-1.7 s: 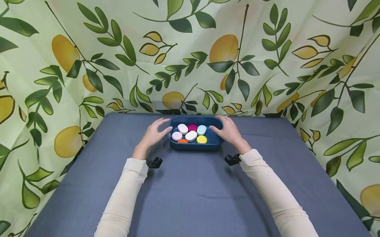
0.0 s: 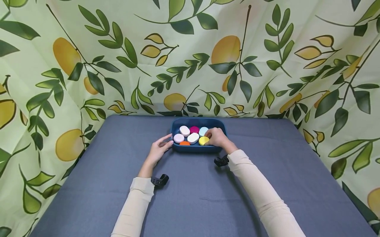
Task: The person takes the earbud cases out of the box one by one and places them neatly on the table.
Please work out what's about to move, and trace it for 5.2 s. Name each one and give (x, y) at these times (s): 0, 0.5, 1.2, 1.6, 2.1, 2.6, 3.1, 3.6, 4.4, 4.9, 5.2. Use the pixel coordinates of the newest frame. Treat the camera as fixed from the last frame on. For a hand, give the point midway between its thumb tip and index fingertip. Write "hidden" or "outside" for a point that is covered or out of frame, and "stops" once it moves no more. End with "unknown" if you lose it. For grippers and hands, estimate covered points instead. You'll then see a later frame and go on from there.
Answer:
yellow round earbud case: (204, 141) (204, 138) (192, 157) (184, 166) (180, 165) stops
white oval earbud case: (193, 138) (193, 138) (193, 138) (193, 138) (193, 138) (193, 138) (193, 138) (193, 140) (195, 137) (197, 144) (197, 153)
right hand: (206, 141) (206, 139) (193, 159) (184, 168) (181, 167) (187, 154) (197, 141) (195, 141) (197, 139) (199, 145) (198, 155)

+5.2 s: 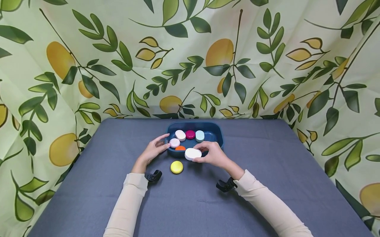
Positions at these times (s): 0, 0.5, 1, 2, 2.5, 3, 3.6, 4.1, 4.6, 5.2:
white oval earbud case: (193, 154) (191, 165) stops
right hand: (195, 156) (192, 168) (192, 169) (197, 149) (203, 135) (203, 134) (202, 136) stops

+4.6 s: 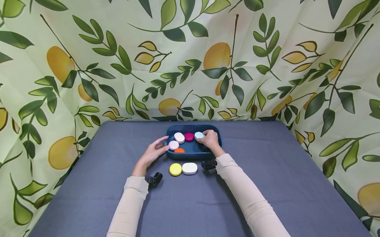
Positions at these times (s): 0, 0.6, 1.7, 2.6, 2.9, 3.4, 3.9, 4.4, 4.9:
light blue oval earbud case: (200, 136) (199, 138) (206, 169) stops
right hand: (202, 137) (201, 140) (209, 170) (206, 168) (200, 161) (192, 149) (185, 148) (180, 149) (180, 151)

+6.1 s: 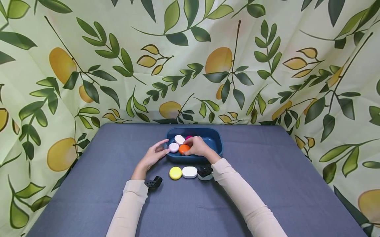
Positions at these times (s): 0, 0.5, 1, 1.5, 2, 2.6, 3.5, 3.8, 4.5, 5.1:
orange round earbud case: (184, 149) (185, 150) (184, 162) (182, 178) (177, 188) stops
right hand: (184, 150) (185, 150) (184, 163) (182, 180) (176, 190) (174, 192) (178, 176) (181, 163) (190, 141) (192, 139)

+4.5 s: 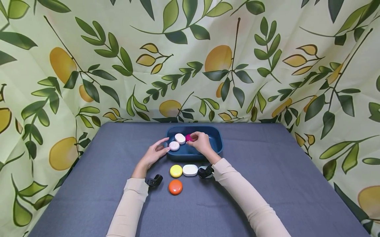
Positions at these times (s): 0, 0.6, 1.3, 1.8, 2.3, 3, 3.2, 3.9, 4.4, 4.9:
magenta round earbud case: (189, 138) (190, 138) (190, 138) (191, 136) (193, 136) (191, 152) (191, 160) (190, 183) stops
right hand: (190, 140) (192, 137) (192, 139) (193, 136) (195, 137) (193, 153) (192, 162) (190, 186) (190, 188) (190, 184)

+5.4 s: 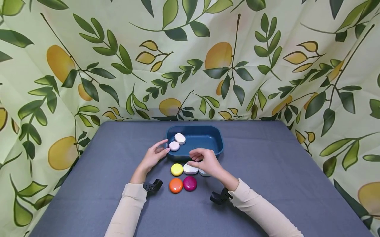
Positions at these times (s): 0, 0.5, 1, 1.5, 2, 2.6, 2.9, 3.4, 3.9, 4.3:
pale pink oval earbud case: (180, 138) (180, 138) (179, 137) (179, 138) (179, 138) (181, 136) (181, 131) (183, 132) (186, 136) (191, 142)
right hand: (189, 160) (184, 145) (180, 141) (183, 139) (182, 140) (182, 138) (182, 133) (185, 134) (189, 139) (195, 144)

